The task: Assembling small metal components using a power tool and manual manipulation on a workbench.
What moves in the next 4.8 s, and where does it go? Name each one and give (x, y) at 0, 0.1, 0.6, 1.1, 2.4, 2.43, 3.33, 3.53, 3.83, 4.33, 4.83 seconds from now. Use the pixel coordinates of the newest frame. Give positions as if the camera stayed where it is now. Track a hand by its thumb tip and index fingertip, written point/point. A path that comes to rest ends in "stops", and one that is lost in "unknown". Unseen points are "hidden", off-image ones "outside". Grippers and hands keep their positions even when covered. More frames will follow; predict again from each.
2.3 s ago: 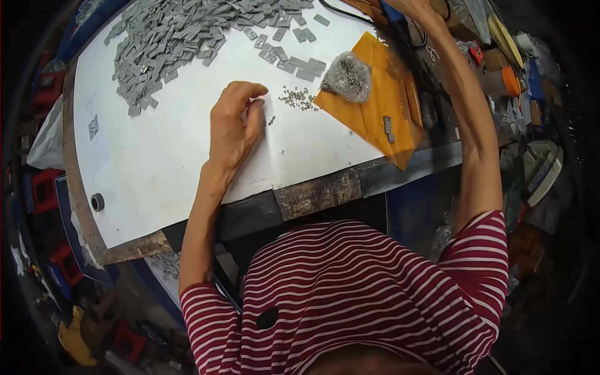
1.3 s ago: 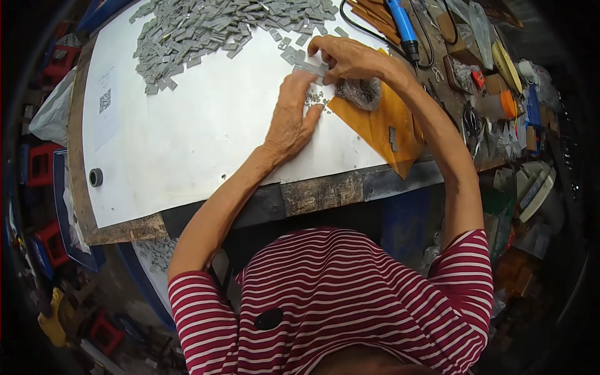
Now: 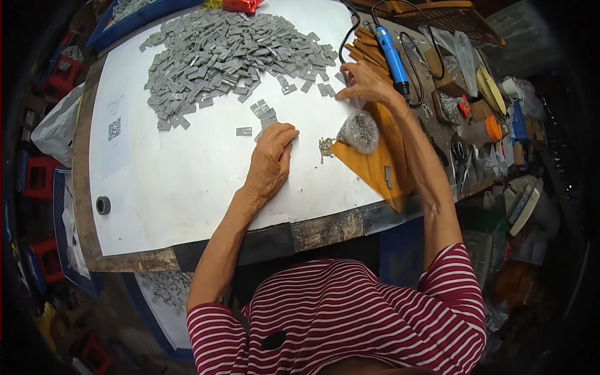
pair of gray plastic pieces: (326, 90) (326, 89) (286, 102) (286, 102) hidden hidden hidden hidden hidden hidden hidden
left hand: (287, 146)/(295, 134) (283, 145)/(294, 133) (284, 147)/(294, 132) (292, 153)/(301, 134) (249, 130)/(259, 118) (245, 127)/(254, 117) (265, 154)/(265, 146) stops
right hand: (337, 99)/(343, 72) (327, 103)/(331, 75) (339, 61)/(327, 39) (335, 58)/(310, 36) (318, 100)/(305, 77) (314, 103)/(301, 79) (396, 163)/(394, 152) (395, 180)/(396, 169) (386, 185)/(392, 167) (390, 188)/(395, 170) (393, 169)/(394, 160)

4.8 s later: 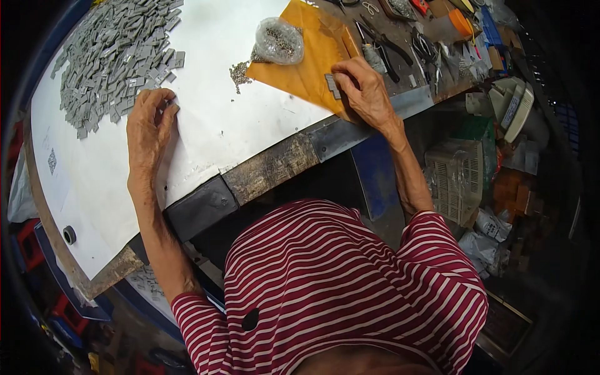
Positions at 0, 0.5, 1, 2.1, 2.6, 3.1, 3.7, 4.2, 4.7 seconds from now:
gray rectangular plastic piece: (172, 101) (169, 102) (170, 102) (170, 102) (170, 111) (172, 105) (177, 106) (179, 100) (218, 101)
tiny metal clip: hidden hidden hidden hidden hidden (334, 70) (329, 71) (335, 73) (322, 74)
left hand: (173, 109)/(170, 98) (171, 108)/(169, 97) (170, 108)/(168, 98) (165, 107)/(168, 95) (165, 114)/(162, 107) (170, 116)/(171, 99) (174, 116)/(176, 101) (176, 111)/(177, 95) (221, 107)/(220, 92)
right hand: (339, 76)/(337, 66) (343, 86)/(338, 72) (333, 74)/(332, 70) (335, 73)/(334, 69) (334, 68)/(334, 67) (337, 67)/(338, 70) (332, 72)/(334, 72) (339, 70)/(337, 72) (328, 69)/(325, 73)

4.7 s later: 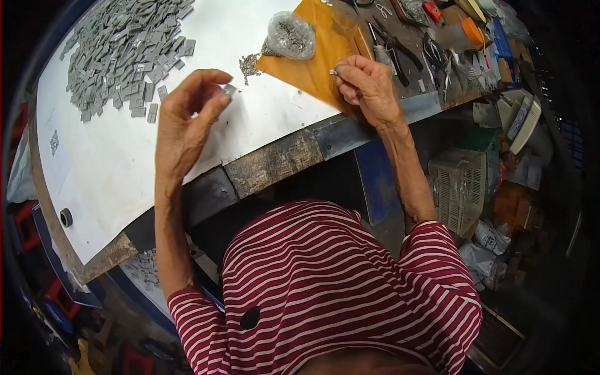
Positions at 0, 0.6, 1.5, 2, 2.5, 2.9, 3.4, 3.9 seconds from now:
gray rectangular plastic piece: (227, 91) (233, 98) (237, 95) (237, 95) (241, 99) (243, 101) (242, 102) (231, 93)
tiny metal clip: (333, 72) (266, 86) (246, 88) (244, 90) (245, 95) (246, 98) (244, 99) (232, 91)
left hand: (229, 97)/(229, 82) (230, 102)/(233, 89) (231, 98)/(239, 84) (232, 101)/(242, 86) (231, 101)/(244, 92) (231, 103)/(245, 95) (230, 103)/(244, 97) (224, 96)/(230, 85)
right hand: (339, 67)/(335, 72) (273, 79)/(271, 85) (252, 79)/(252, 92) (250, 82)/(249, 92) (248, 88)/(252, 98) (247, 90)/(253, 97) (246, 94)/(254, 98) (233, 85)/(237, 96)

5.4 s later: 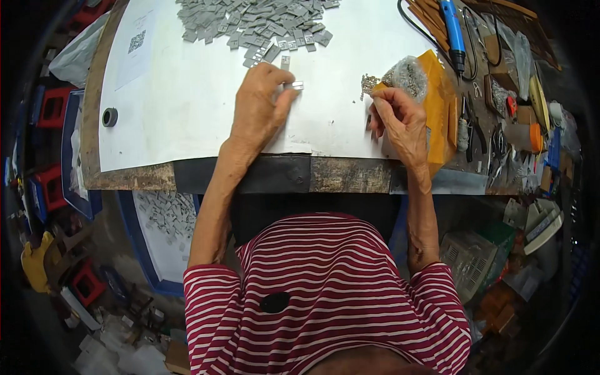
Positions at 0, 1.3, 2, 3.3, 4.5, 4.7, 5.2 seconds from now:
gray rectangular plastic piece: (294, 85) (331, 75) stops
gray rectangular plastic piece: (285, 63) hidden (286, 62) (340, 97) (340, 104) stops
tiny metal clip: (300, 85) (336, 75) stops
left hand: (290, 92)/(290, 80) (328, 80)/(328, 69) (289, 69)/(280, 59) (335, 95)/(335, 94) (334, 98)/(342, 97) (335, 99)/(343, 98) (341, 112)/(343, 102)
right hand: (377, 99)/(371, 100) (373, 124)/(374, 123) (377, 120)/(380, 115) (362, 93)/(357, 97) (353, 100)/(353, 105) (354, 100)/(352, 106) (356, 102)/(356, 110)

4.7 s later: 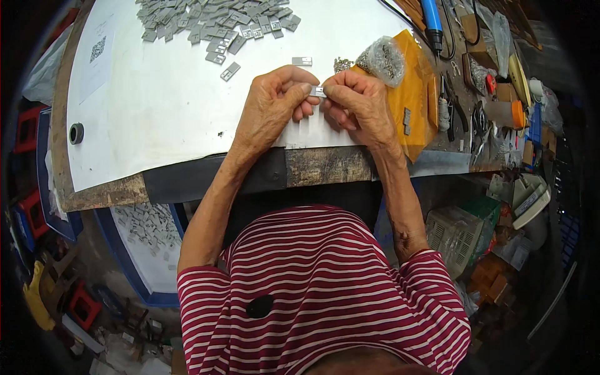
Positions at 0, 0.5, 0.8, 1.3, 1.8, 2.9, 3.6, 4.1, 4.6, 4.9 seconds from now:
left hand: (308, 86)/(317, 85) (315, 100)/(317, 89) (315, 103)/(314, 89) (317, 105)/(313, 91) (327, 108)/(317, 98) (329, 106)/(315, 100) (312, 94)/(314, 88) stops
right hand: (329, 85)/(327, 92) (331, 88)/(332, 97) (331, 87)/(328, 96) (331, 86)/(325, 95) (335, 84)/(324, 93) (340, 82)/(324, 86) (339, 85)/(322, 82) stops

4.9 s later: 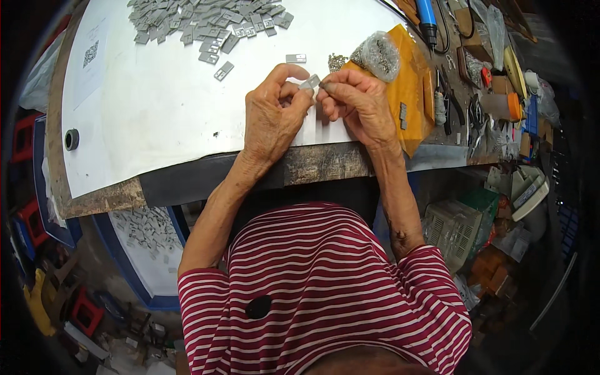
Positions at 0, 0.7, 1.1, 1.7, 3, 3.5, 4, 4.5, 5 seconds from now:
gray rectangular plastic piece: (309, 83) (315, 93) (316, 94) (313, 86) (295, 80) (290, 78) (296, 62) (303, 47) (303, 47)
tiny metal clip: (322, 84) (323, 91) (322, 93) (319, 85) (301, 79) (295, 78) (300, 62) (309, 47) (309, 47)
left hand: (307, 92)/(306, 82) (314, 95)/(317, 92) (310, 97)/(318, 93) (312, 93)/(307, 79) (291, 85)/(287, 74) (286, 81)/(282, 70) (290, 66)/(287, 63) (291, 37)/(289, 32) (278, 25)/(277, 18)
right hand: (332, 84)/(324, 83) (332, 90)/(327, 86) (330, 90)/(323, 89) (328, 81)/(320, 80) (316, 86)/(310, 80) (320, 86)/(315, 78) (339, 81)/(334, 72) (361, 98)/(355, 89) (343, 107)/(339, 99)

